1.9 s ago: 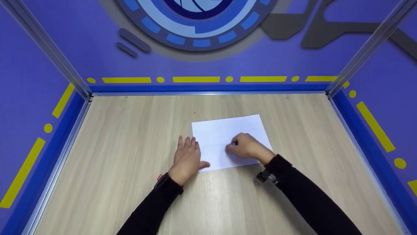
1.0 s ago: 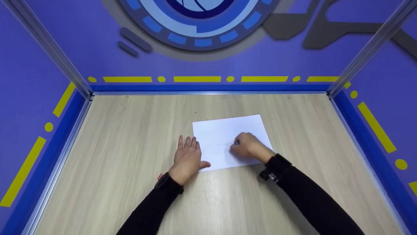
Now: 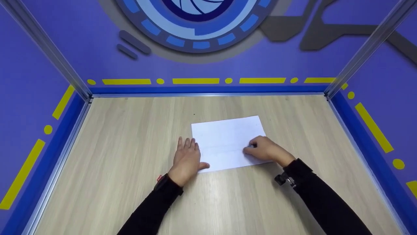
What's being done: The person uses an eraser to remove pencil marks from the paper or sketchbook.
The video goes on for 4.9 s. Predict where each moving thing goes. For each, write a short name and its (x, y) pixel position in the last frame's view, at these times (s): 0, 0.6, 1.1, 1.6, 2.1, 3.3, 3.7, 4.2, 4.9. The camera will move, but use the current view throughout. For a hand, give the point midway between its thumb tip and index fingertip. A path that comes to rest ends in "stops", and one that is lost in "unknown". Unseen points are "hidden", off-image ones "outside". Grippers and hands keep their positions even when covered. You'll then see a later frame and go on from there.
small dark eraser: (251, 146) (212, 147) (232, 145) (263, 145) (255, 147) (229, 146) (260, 145) (249, 142) (208, 142)
right hand: (252, 153) (215, 155) (235, 153) (265, 152) (256, 153) (232, 154) (262, 153) (250, 148) (211, 149)

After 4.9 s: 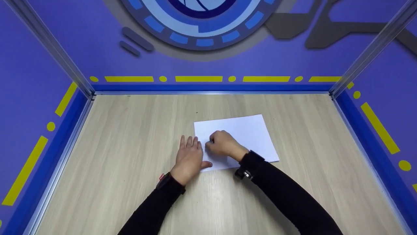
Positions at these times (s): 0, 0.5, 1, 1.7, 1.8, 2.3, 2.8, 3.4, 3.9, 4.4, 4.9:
small dark eraser: (211, 141) (209, 141) (238, 140) (268, 138) (269, 138) (261, 135) (251, 136) (209, 141) (224, 139) (263, 138) (260, 138)
right hand: (213, 148) (213, 148) (241, 145) (267, 144) (266, 144) (261, 142) (251, 142) (212, 148) (228, 146) (266, 145) (260, 144)

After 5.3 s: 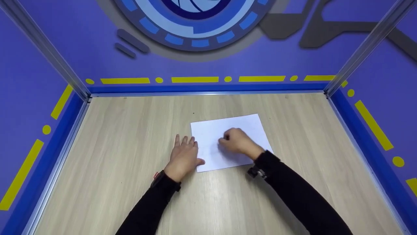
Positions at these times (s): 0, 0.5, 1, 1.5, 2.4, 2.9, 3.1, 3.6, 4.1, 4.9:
small dark eraser: (225, 138) (209, 141) (250, 137) (253, 137) (203, 142) (216, 140) (238, 138) (258, 137) (257, 137) (236, 137)
left hand: (203, 154) (203, 154) (203, 154) (203, 154) (202, 154) (202, 154) (202, 154) (202, 154) (200, 145) (201, 150)
right hand: (226, 145) (212, 148) (253, 143) (254, 144) (205, 150) (220, 147) (241, 144) (259, 145) (258, 145) (236, 143)

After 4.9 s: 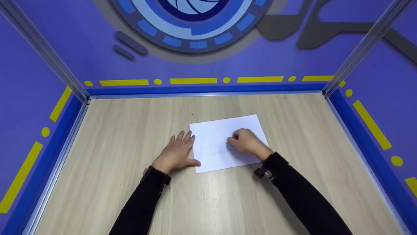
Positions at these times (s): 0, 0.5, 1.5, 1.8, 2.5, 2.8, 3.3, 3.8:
small dark eraser: (235, 138) (199, 144) (256, 137) (247, 137) (197, 144) (208, 142) (255, 136) (241, 140)
right hand: (235, 144) (201, 151) (258, 144) (247, 145) (200, 153) (212, 149) (256, 144) (242, 147)

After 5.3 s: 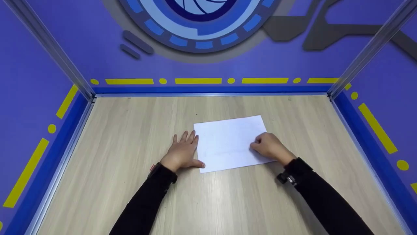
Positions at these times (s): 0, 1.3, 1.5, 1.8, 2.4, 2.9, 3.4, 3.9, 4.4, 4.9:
small dark eraser: (257, 142) (206, 145) (217, 143) (244, 140) (233, 144) (204, 151) (231, 146) (268, 144) (248, 144) (206, 150)
right hand: (258, 149) (209, 154) (220, 151) (246, 147) (235, 151) (208, 160) (233, 154) (270, 150) (248, 151) (208, 158)

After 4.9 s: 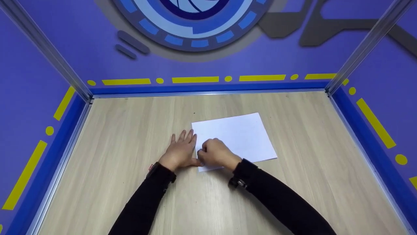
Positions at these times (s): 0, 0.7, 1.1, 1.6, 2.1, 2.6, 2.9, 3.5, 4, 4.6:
small dark eraser: (204, 149) (239, 141) (266, 140) (235, 144) (200, 149) (225, 142) (253, 139) (270, 139) (227, 147) (232, 146)
right hand: (206, 156) (241, 148) (267, 147) (236, 149) (204, 156) (227, 150) (254, 147) (270, 146) (228, 153) (234, 152)

